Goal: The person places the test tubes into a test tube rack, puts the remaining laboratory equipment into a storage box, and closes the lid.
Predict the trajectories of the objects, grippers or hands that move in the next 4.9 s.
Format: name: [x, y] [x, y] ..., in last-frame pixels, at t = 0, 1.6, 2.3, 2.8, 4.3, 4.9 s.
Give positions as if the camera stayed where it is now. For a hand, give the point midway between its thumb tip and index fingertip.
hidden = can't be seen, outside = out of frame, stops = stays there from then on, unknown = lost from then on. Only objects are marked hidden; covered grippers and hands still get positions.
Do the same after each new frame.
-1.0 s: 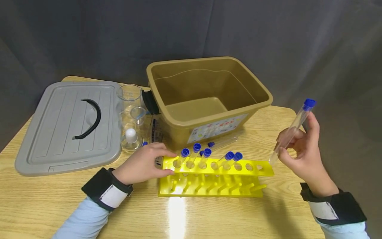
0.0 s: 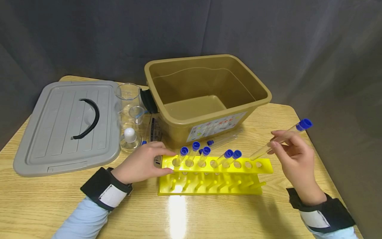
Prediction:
clear test tube with blue cap: [279, 141] [247, 156] [245, 157] stops
clear test tube with blue cap: [218, 144] [218, 144] [218, 144] [218, 144] [276, 130] [295, 139]
right hand: [266, 139] [248, 150] [243, 154] [248, 127] [271, 134] [297, 131]

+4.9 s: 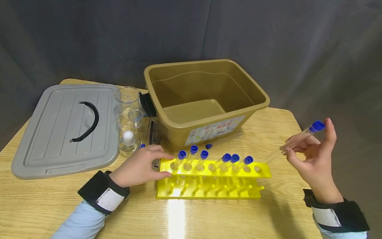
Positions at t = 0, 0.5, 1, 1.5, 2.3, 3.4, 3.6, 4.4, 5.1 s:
clear test tube with blue cap: [292, 144] [274, 148] [267, 152] [257, 157] [254, 157] [246, 157] stops
clear test tube with blue cap: [222, 141] [222, 141] [222, 141] [222, 141] [222, 141] [222, 141] [222, 141] [238, 143] [296, 132]
yellow test tube rack: [211, 178] [211, 178] [211, 178] [211, 177] [212, 177] [207, 174] stops
right hand: [294, 135] [274, 143] [267, 147] [259, 151] [256, 153] [258, 136] [246, 131] [244, 146] [293, 129]

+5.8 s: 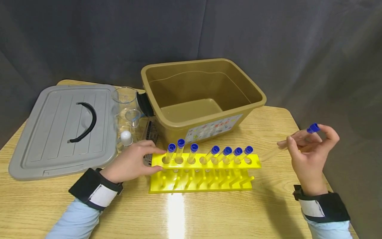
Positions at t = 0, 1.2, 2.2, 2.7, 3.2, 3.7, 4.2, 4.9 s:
clear test tube with blue cap: [297, 138] [259, 148] [256, 153] [254, 154] [256, 154] stops
right hand: [294, 132] [258, 142] [258, 148] [257, 150] [259, 146] [263, 152] [237, 176] [227, 171]

